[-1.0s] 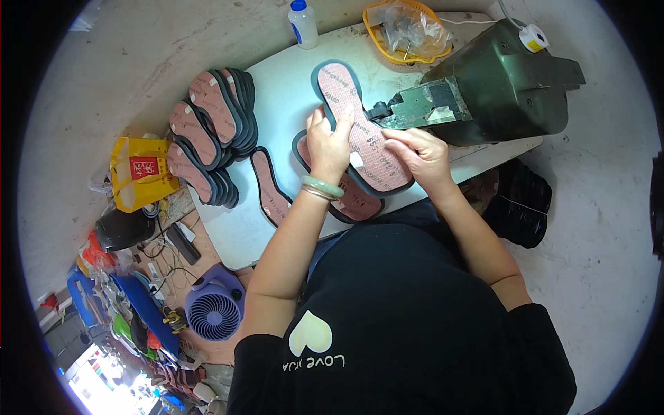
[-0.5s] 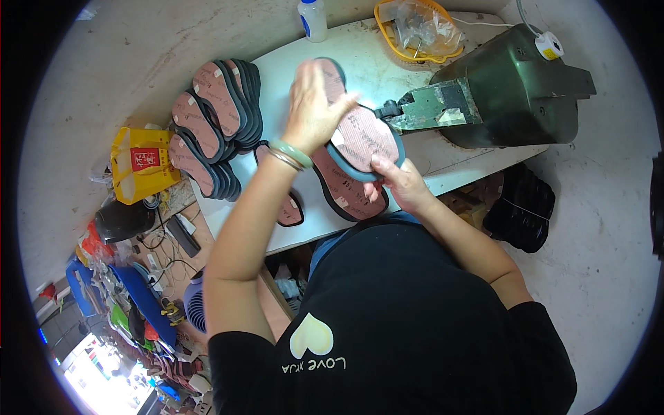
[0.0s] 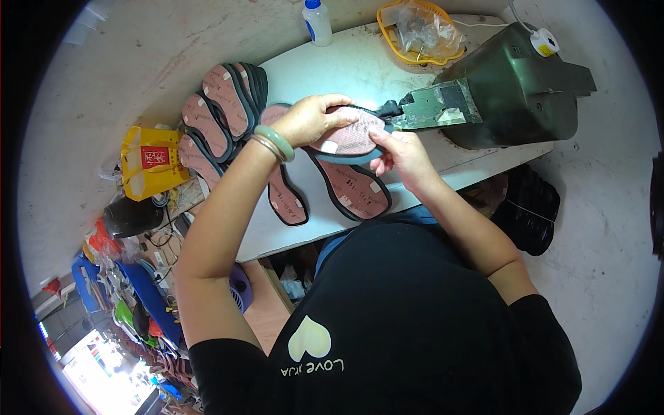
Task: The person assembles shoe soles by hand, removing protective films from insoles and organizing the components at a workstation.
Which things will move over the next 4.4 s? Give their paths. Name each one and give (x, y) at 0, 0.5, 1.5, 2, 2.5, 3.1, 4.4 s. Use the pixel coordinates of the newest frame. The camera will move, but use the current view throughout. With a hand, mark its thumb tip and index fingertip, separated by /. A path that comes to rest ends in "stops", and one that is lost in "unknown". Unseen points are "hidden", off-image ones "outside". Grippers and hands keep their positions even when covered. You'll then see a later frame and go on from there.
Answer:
pink insole with dark edging: (327, 131) (339, 160) (374, 137) (336, 106) (325, 160) (392, 173) (309, 193)
left hand: (353, 122)/(354, 113) (356, 127)/(348, 113) (339, 99)/(320, 108) (368, 123)/(365, 105) (362, 125)/(355, 112) (370, 122)/(349, 116) (329, 179)/(322, 159)
right hand: (373, 131)/(368, 149) (383, 131)/(375, 152) (406, 181)/(395, 196) (373, 137)/(361, 154) (383, 123)/(372, 141) (407, 186)/(395, 171) (308, 167)/(297, 163)

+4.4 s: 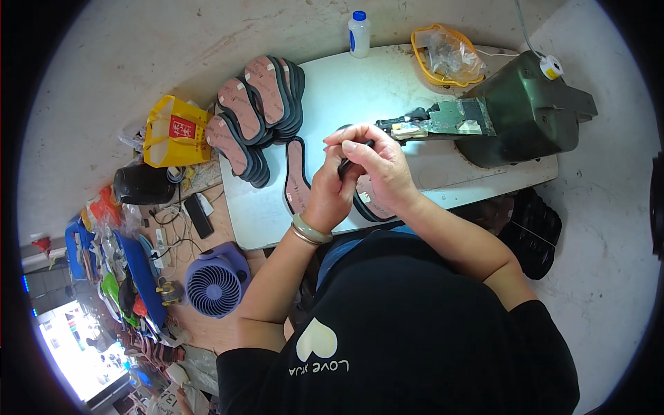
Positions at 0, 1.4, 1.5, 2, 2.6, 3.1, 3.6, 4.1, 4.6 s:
pink insole with dark edging: (351, 161) (331, 153) stops
pink insole with dark edging: (365, 192) (369, 160) (371, 159) (395, 130) (371, 118) (358, 145) (374, 167) (400, 153) (397, 129)
left hand: (360, 165)/(357, 145) (377, 164)/(385, 162) (376, 157)/(385, 155) (390, 112)/(390, 115) (388, 119)/(391, 112) (380, 131)/(377, 121) (386, 130)/(377, 120) (391, 116)/(364, 119) (383, 93)/(343, 84)
right hand: (349, 144)/(338, 141) (381, 184)/(386, 153) (384, 182)/(388, 151) (421, 165)/(413, 154) (401, 135)/(395, 154) (408, 133)/(403, 150) (409, 135)/(402, 153) (411, 208)/(393, 206) (418, 158)/(406, 175)

